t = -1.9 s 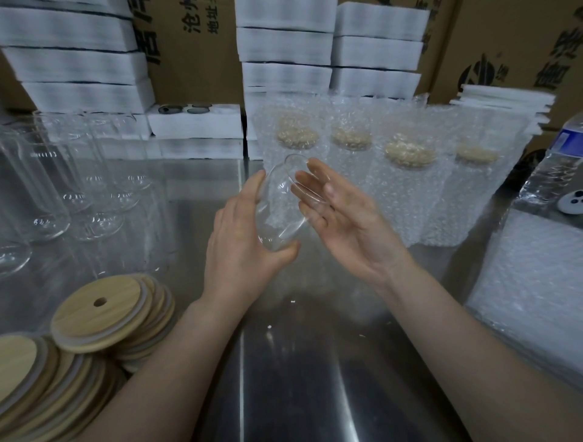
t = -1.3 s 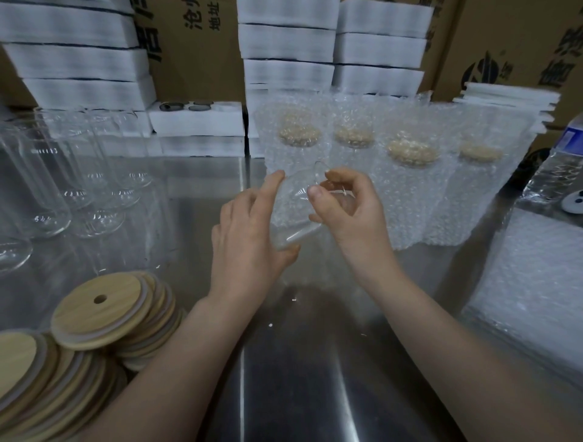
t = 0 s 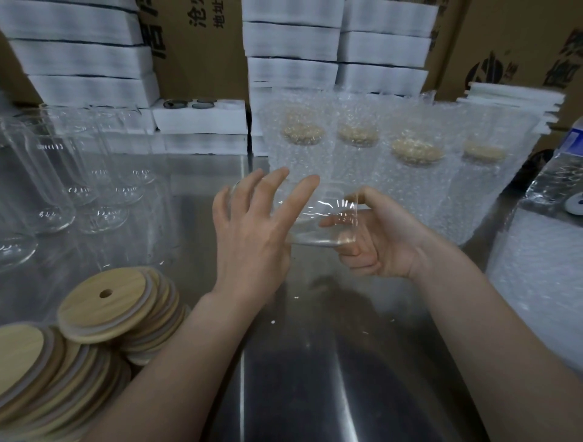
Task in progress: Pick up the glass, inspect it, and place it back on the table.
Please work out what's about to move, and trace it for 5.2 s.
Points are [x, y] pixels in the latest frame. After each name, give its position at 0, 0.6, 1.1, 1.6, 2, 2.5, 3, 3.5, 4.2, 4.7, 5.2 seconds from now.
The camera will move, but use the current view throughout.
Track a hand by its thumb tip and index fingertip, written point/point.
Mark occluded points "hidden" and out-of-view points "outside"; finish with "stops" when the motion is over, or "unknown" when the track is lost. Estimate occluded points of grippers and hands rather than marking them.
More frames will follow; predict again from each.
clear drinking glass: [299, 214] [289, 193] [302, 216] [308, 215] [305, 224] [310, 222] [302, 228] [306, 227] [304, 222] [301, 227] [304, 228]
left hand: [268, 232]/[304, 174] [324, 222]/[257, 163] [304, 206]/[290, 198] [288, 191]/[289, 184] [317, 199]/[287, 193] [281, 179]/[293, 179] [321, 202]/[284, 174] [299, 187]/[292, 184] [287, 183]/[294, 179] [301, 194]/[290, 191] [272, 181]/[304, 196]
right hand: [340, 202]/[326, 226] [310, 177]/[308, 153] [331, 175]/[293, 169] [320, 179]/[329, 164] [335, 175]/[314, 165] [340, 178]/[308, 187] [320, 172]/[302, 185] [329, 189]/[306, 200] [328, 174]/[309, 174] [335, 175]/[312, 175] [331, 196]/[322, 192]

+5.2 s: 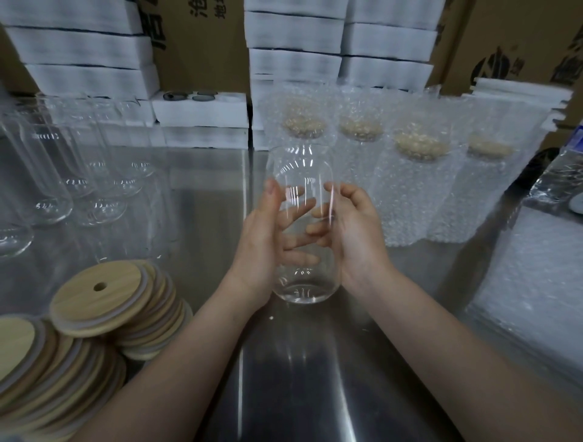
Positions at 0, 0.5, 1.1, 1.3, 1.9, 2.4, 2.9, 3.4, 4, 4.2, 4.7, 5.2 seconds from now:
clear drinking glass: [304, 223] [245, 196] [260, 195] [258, 197] [257, 207] [258, 207] [273, 209] [272, 212] [262, 207] [253, 205] [251, 195] [267, 182]
left hand: [272, 174]/[304, 190] [194, 187]/[255, 194] [254, 166]/[278, 174] [242, 167]/[276, 174] [224, 171]/[283, 187] [224, 174]/[282, 185] [243, 174]/[297, 189] [245, 178]/[300, 188] [230, 176]/[286, 187] [224, 179]/[277, 184] [230, 168]/[267, 187] [295, 176]/[239, 172]
right hand: [332, 190]/[324, 187] [251, 245]/[268, 176] [289, 188]/[286, 166] [296, 188]/[279, 165] [287, 222]/[277, 175] [254, 250]/[274, 175] [256, 229]/[298, 180] [305, 184]/[295, 188] [305, 193]/[280, 181] [293, 202]/[273, 172] [253, 240]/[280, 180] [285, 200]/[305, 177]

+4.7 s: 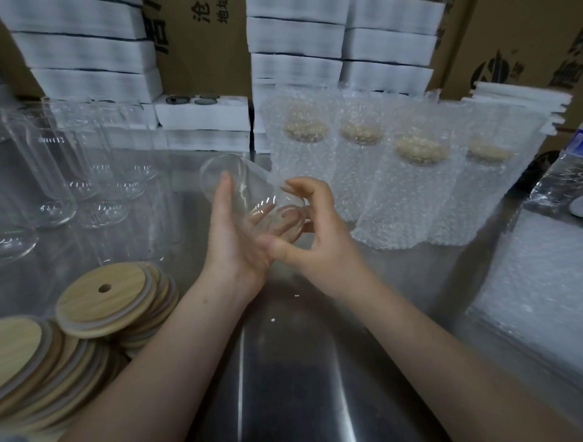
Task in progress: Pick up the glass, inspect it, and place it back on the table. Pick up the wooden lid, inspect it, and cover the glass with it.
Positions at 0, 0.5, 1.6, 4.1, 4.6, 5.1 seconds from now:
clear drinking glass: [253, 198] [269, 185] [284, 181] hidden hidden [231, 187]
round wooden lid: [105, 295] [105, 295] [105, 295] hidden hidden [284, 220]
left hand: [233, 171]/[269, 190] [297, 179]/[241, 175] [300, 199]/[236, 159] unknown
right hand: [256, 243]/[282, 183] [287, 203]/[307, 181] [328, 211]/[320, 197] unknown

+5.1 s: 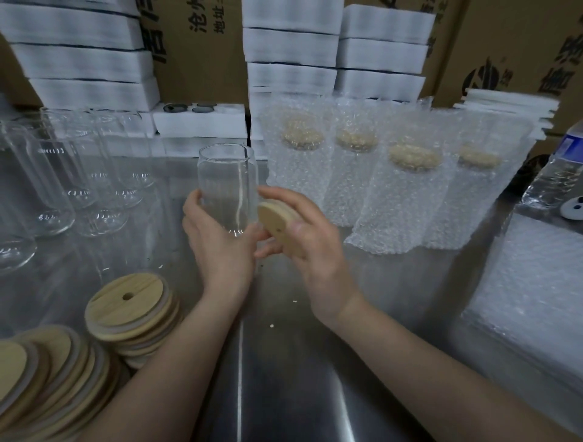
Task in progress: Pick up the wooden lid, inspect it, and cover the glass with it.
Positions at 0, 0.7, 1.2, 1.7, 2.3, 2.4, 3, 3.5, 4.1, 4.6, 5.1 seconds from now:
round wooden lid: [281, 228] [315, 223] [316, 224] [317, 220] [299, 223] [296, 220] [304, 221] [297, 218] [310, 231] [305, 231] [299, 226]
left hand: [255, 213]/[208, 185] [328, 239]/[313, 183] [311, 238]/[314, 193] [312, 229]/[316, 210] [283, 212]/[291, 191] [278, 209]/[286, 189] [298, 231]/[285, 188] [285, 215]/[278, 188] [295, 217]/[298, 205] [294, 220]/[293, 204] [294, 229]/[285, 193]
right hand: [281, 218]/[262, 190] [329, 204]/[291, 205] [317, 205]/[286, 203] [324, 204]/[294, 214] [314, 192]/[277, 210] [298, 199]/[285, 212] [317, 201]/[303, 218] [294, 231]/[287, 211] [303, 209]/[303, 228] [324, 206]/[299, 226] [317, 217]/[291, 219]

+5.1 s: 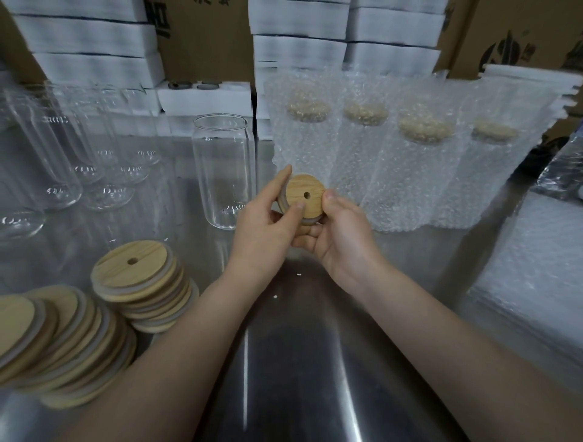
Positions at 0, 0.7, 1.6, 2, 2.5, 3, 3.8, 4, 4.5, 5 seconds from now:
clear drinking glass: [225, 172] [225, 172] [247, 168] [277, 180] [278, 181] [281, 184] [279, 185] [277, 182] [264, 173] [239, 176]
round wooden lid: [304, 199] [315, 190] [335, 182] [338, 164] [334, 166] [332, 169] [328, 166] [321, 157] [274, 123] [237, 124]
left hand: [299, 202]/[290, 165] [257, 165]/[238, 146] [265, 200]/[216, 160] [263, 211]/[250, 157] [262, 218]/[262, 153] [262, 220]/[267, 155] [263, 219]/[264, 154] [280, 216]/[258, 157] [291, 198]/[234, 160] [272, 191]/[213, 169]
right hand: [323, 191]/[296, 192] [332, 177]/[309, 186] [335, 177]/[334, 157] [321, 177]/[340, 127] [326, 177]/[329, 126] [322, 166]/[332, 128] [318, 164]/[329, 127] [315, 168]/[333, 126] [311, 178]/[323, 142] [438, 170]/[425, 178]

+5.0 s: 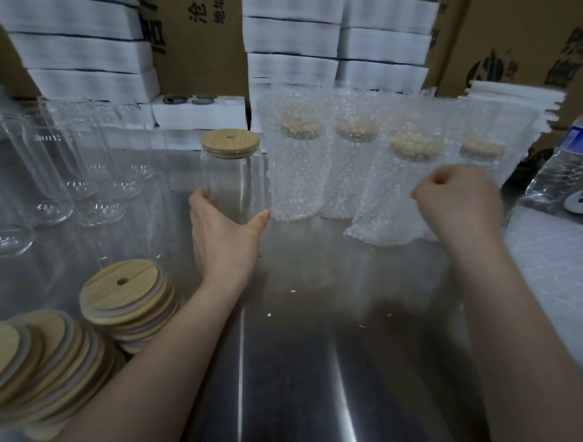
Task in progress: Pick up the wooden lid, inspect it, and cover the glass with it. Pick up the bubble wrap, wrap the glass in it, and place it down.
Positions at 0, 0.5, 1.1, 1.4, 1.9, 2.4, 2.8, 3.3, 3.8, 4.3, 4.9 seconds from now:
bubble wrap bag: [551, 269] [551, 269] [523, 269] [507, 253] hidden [373, 237] [337, 228] [338, 229] [337, 233] [327, 227] [333, 225]
left hand: [266, 207]/[207, 185] [264, 207]/[189, 172] [326, 254]/[340, 256] [329, 258]/[340, 260] [361, 261]/[359, 232] [308, 224]/[309, 222] [307, 203]/[294, 218] [303, 196]/[297, 217] [296, 220]/[281, 184] [283, 217]/[294, 228] [280, 223]/[288, 224]
right hand: [428, 186]/[416, 194] [478, 227]/[492, 219] [479, 226]/[494, 213] [500, 204]/[499, 175] [424, 190]/[437, 155] [370, 192]/[368, 176] [294, 210]/[297, 205] [306, 226]/[298, 207] [319, 213]/[307, 207] [352, 183]/[340, 153] [199, 178]/[230, 130]

